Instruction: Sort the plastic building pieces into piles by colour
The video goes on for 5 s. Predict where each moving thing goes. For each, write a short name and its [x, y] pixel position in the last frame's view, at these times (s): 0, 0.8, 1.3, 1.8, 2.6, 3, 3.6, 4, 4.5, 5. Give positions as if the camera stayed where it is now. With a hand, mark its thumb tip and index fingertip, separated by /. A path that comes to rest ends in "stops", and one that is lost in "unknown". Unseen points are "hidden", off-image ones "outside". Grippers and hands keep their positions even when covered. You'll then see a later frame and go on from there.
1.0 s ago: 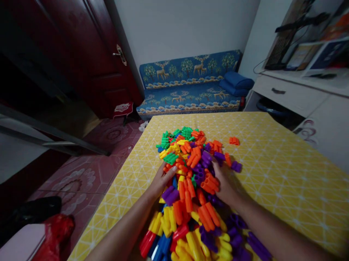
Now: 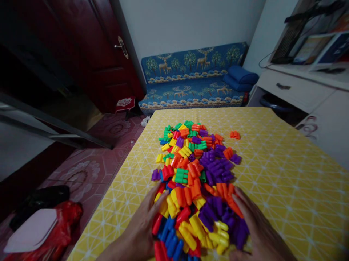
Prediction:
pile of multicoloured plastic building pieces: [194, 187] [194, 169] [196, 175] [195, 169] [197, 170] [197, 181] [195, 187] [195, 183] [198, 186] [195, 187]
left hand: [169, 242]/[166, 194] [194, 174]/[189, 144] [186, 141]/[187, 139] [166, 125]/[164, 123] [193, 131]/[194, 125] [196, 204]/[199, 173] unknown
right hand: [235, 239]/[237, 198] [206, 171]/[206, 142] [209, 155]/[204, 139] [229, 127]/[233, 124] [197, 125]/[191, 123] [206, 196]/[196, 165] [252, 169]/[251, 157] [210, 142]/[208, 136] [228, 178]/[226, 151] [240, 198]/[249, 168]

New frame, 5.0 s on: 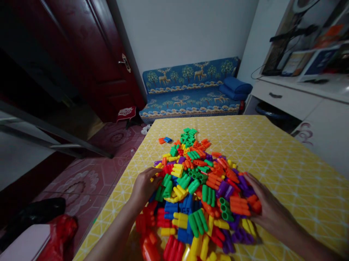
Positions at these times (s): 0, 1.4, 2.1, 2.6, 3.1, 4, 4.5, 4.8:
pile of multicoloured plastic building pieces: [195, 196] [180, 194] [177, 192] [176, 189] [179, 200] [168, 195] [167, 198] [171, 195]
left hand: [161, 176]/[163, 174] [148, 160]/[152, 155] [147, 159]/[153, 156] [147, 159]/[152, 156] [146, 160]/[152, 158] [145, 160]/[151, 157] stops
right hand: [241, 208]/[247, 176] [170, 192]/[173, 162] [197, 138]/[196, 137] [195, 130]/[194, 130] unknown

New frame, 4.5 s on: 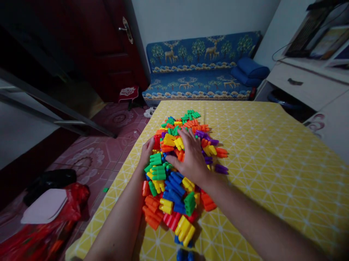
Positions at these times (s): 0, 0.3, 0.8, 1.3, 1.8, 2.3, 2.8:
pile of multicoloured plastic building pieces: [177, 173] [181, 170] [178, 168] [178, 168] [181, 167] [195, 174] [202, 173]
left hand: [155, 138]/[160, 135] [152, 137]/[157, 135] [150, 136]/[155, 133] [152, 137]/[154, 133] [164, 138]/[161, 133] [193, 133]/[185, 127] [227, 142]/[225, 140]
right hand: [166, 161]/[176, 134] [183, 252]/[167, 243] [183, 152]/[181, 141] [196, 127]/[197, 124] [208, 151]/[210, 138] [213, 145]/[216, 132] [235, 140]/[224, 135]

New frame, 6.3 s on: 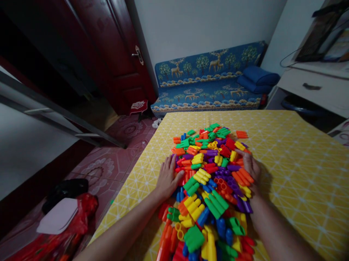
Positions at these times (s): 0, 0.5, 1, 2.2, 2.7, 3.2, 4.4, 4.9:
pile of multicoloured plastic building pieces: [208, 190] [209, 194] [210, 198] [212, 177] [213, 177] [208, 178] [207, 178] [210, 192]
left hand: [182, 172]/[176, 157] [179, 160]/[176, 148] outside/[166, 208] [192, 150]/[190, 138] [180, 150]/[179, 143] [174, 148]/[177, 144] outside [205, 245]/[210, 232]
right hand: [247, 153]/[236, 151] [250, 155]/[245, 152] [256, 258]/[271, 210] [225, 150]/[222, 143] [239, 130]/[232, 133] unknown

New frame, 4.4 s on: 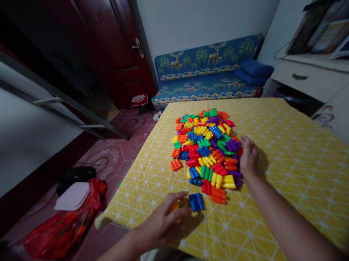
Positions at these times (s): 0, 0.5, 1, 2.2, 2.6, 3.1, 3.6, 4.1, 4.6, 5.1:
pile of multicoloured plastic building pieces: [206, 149] [208, 148] [207, 149] [200, 156] [200, 155] [198, 150] [198, 154] [198, 154] [198, 148] [195, 152]
left hand: [183, 226]/[196, 212] [205, 180]/[208, 173] [184, 126]/[185, 122] [172, 133]/[175, 130] [173, 132]/[177, 130] [175, 133]/[177, 131] [175, 134]/[177, 131] [174, 134]/[175, 131] [161, 132]/[172, 130] [172, 134]/[178, 132]

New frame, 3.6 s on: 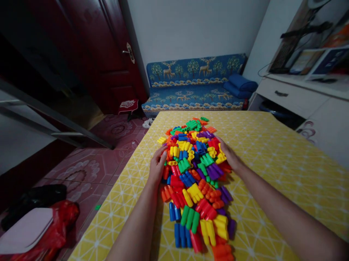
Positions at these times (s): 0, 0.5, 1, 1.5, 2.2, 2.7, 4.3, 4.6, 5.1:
left hand: [167, 152]/[169, 148] [165, 153]/[167, 147] [149, 150]/[163, 146] [163, 153]/[169, 150] stops

